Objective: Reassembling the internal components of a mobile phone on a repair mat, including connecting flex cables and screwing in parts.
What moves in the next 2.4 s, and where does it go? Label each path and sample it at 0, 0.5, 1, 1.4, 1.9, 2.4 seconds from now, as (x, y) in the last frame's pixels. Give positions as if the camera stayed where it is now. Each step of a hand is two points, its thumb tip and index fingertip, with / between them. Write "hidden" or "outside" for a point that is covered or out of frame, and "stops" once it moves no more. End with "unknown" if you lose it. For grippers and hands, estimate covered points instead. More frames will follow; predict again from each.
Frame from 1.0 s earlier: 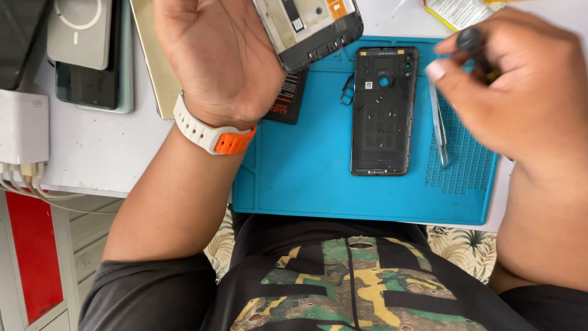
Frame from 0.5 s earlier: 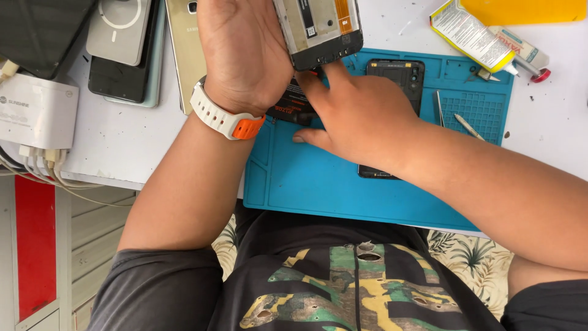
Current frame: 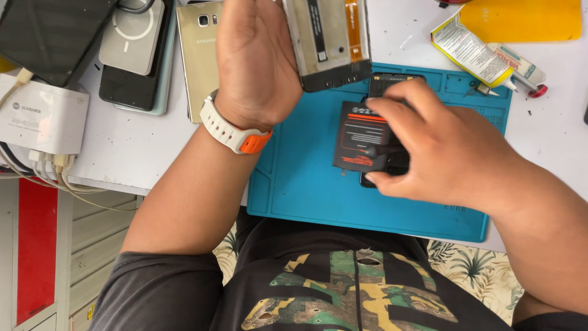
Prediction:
opened phone body with orange flex cable: (329, 23) (396, 63) (420, 107) (421, 121) (420, 125) (416, 132)
black and yellow screwdriver: (388, 152) (477, 153) (549, 115) (532, 121) (525, 118) (535, 105)
black phone battery with orange print: (364, 138) (388, 156) hidden hidden hidden hidden
left hand: outside (376, 37)/(397, 22) (410, 95)/(425, 78) (416, 112)/(437, 80) (419, 117)/(442, 85) (420, 120)/(444, 90)
right hand: (376, 176)/(376, 103) (457, 148)/(446, 121) (574, 125)/(555, 100) (523, 127)/(516, 97) (504, 123)/(514, 96) (513, 103)/(494, 84)

